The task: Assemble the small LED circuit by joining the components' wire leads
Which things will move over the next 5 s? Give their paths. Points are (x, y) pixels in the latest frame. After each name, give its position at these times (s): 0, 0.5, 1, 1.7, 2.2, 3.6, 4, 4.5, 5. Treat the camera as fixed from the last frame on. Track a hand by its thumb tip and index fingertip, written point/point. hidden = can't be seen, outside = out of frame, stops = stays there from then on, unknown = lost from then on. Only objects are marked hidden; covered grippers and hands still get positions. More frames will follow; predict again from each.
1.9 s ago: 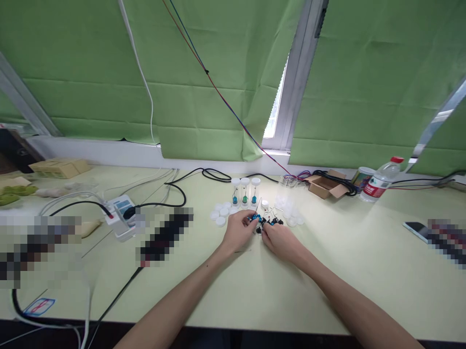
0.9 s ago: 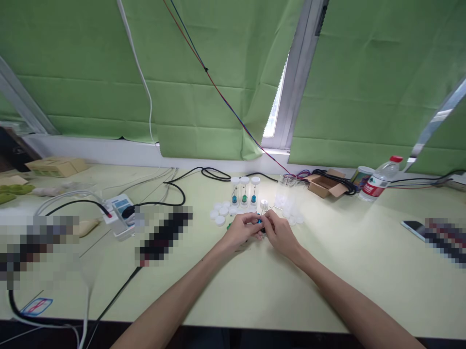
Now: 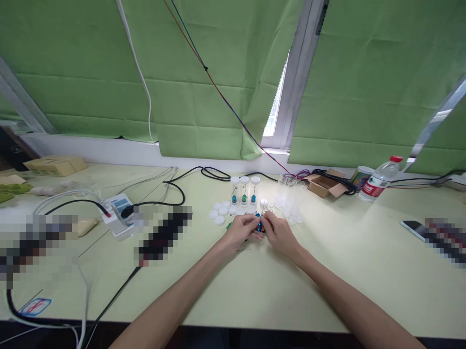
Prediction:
left hand: (264, 218)/(265, 224) (265, 218)/(265, 226) (265, 220)/(264, 228) (263, 220)/(263, 227) (260, 219)/(263, 225) (254, 214)/(256, 220) stops
right hand: (264, 219)/(267, 228) (263, 223)/(267, 231) (263, 224)/(266, 233) (263, 224)/(266, 232) (263, 221)/(268, 230) (267, 233)/(267, 236) (267, 231)/(266, 236) (270, 233)/(266, 236) (266, 218)/(266, 225)

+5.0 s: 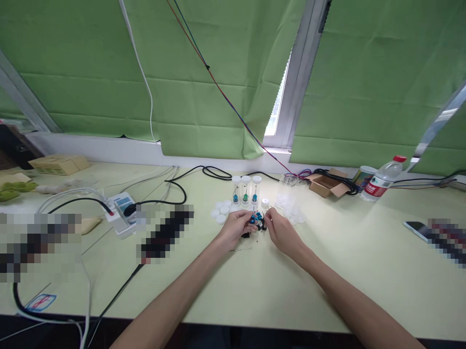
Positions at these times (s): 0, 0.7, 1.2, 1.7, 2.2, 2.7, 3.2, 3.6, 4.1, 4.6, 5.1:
blue component with wire leads: (253, 220) (254, 220) (255, 221) (257, 224) (259, 228) (260, 230) (260, 229) stops
small teal component with thin leads: (264, 219) (265, 219) (274, 224) (270, 227) (266, 222) stops
left hand: (254, 211)/(256, 217) (255, 213)/(258, 218) (256, 213)/(259, 220) (261, 217)/(261, 223) (265, 219)/(264, 226) (267, 219)/(265, 228) (267, 220)/(265, 228) (265, 219)/(263, 227) stops
right hand: (267, 217)/(267, 224) (272, 217)/(263, 221) (266, 218)/(261, 214) (271, 214)/(265, 221) (269, 212)/(268, 224) stops

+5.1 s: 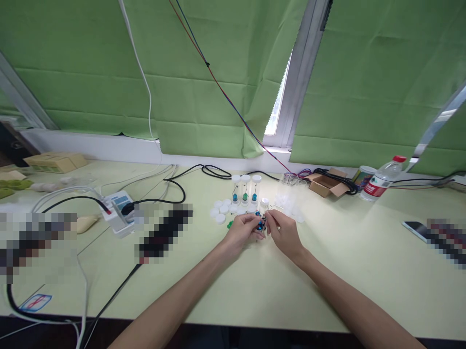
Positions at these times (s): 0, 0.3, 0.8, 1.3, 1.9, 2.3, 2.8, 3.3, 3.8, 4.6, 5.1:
blue component with wire leads: (261, 226) (259, 224) (258, 220) (255, 213) (254, 212) (255, 213) (255, 214) (255, 214) (256, 214) (257, 217) (259, 219)
left hand: (263, 217)/(264, 223) (264, 215)/(264, 223) (260, 211)/(259, 218) (262, 214)/(260, 213) (261, 213)/(257, 213) (261, 213)/(258, 214) (262, 214)/(259, 216) (263, 214)/(259, 217) (262, 215)/(258, 215) (265, 218)/(264, 218) (266, 220)/(264, 218)
right hand: (268, 215)/(268, 226) (268, 214)/(264, 223) (267, 214)/(263, 223) (271, 211)/(266, 218) (271, 212)/(265, 219) (272, 212)/(266, 218) (273, 214)/(264, 217) (273, 214)/(264, 218) (272, 210)/(267, 220) (269, 207)/(273, 225) (266, 212)/(276, 227)

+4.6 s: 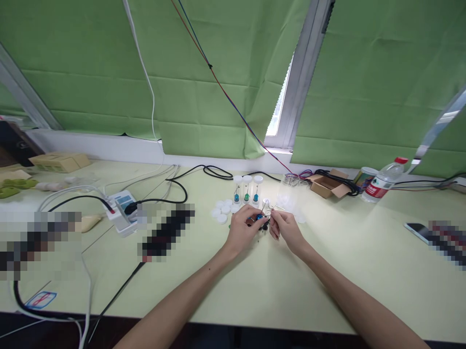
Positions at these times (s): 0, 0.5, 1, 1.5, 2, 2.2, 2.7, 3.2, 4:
right hand: (271, 208)/(275, 226) (268, 212)/(278, 228) (267, 216)/(279, 228) (267, 215)/(278, 227) (270, 210)/(279, 226) (268, 214)/(281, 227) (268, 216)/(283, 228) (267, 213)/(275, 228) (271, 212)/(270, 212)

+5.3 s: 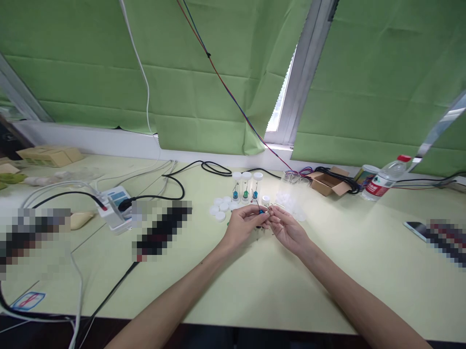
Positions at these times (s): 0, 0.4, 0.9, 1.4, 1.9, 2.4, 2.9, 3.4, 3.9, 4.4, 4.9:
small teal component with thin leads: hidden hidden hidden hidden hidden (274, 230) (275, 229) (276, 228) (276, 226) (270, 218) (270, 219)
left hand: (270, 214)/(270, 212) (260, 205)/(265, 208) (256, 202)/(264, 206) (263, 207)/(262, 211) (265, 211)/(265, 208) (265, 212)/(261, 209) (266, 213)/(261, 210) (263, 213)/(259, 210) (264, 213)/(261, 212) stops
right hand: (273, 210)/(274, 209) (274, 208)/(275, 207) (274, 209)/(275, 208) (275, 208)/(276, 206) (274, 208)/(275, 206) (272, 208)/(273, 210) (272, 209)/(272, 210) (271, 209)/(271, 212) (271, 209)/(270, 215) (271, 208)/(272, 217) (272, 208)/(273, 219)

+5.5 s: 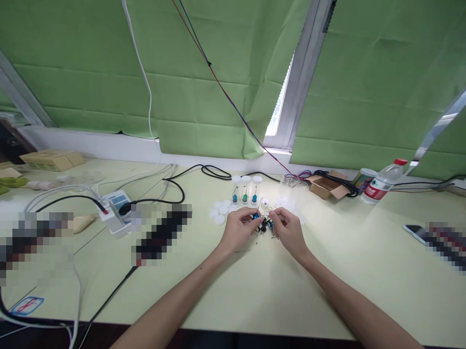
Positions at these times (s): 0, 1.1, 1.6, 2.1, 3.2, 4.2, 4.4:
right hand: (271, 212)/(272, 222) (270, 211)/(277, 229) (270, 211)/(274, 226) (271, 211)/(272, 216) (276, 208)/(269, 212) (275, 206)/(270, 217) (275, 206)/(271, 217)

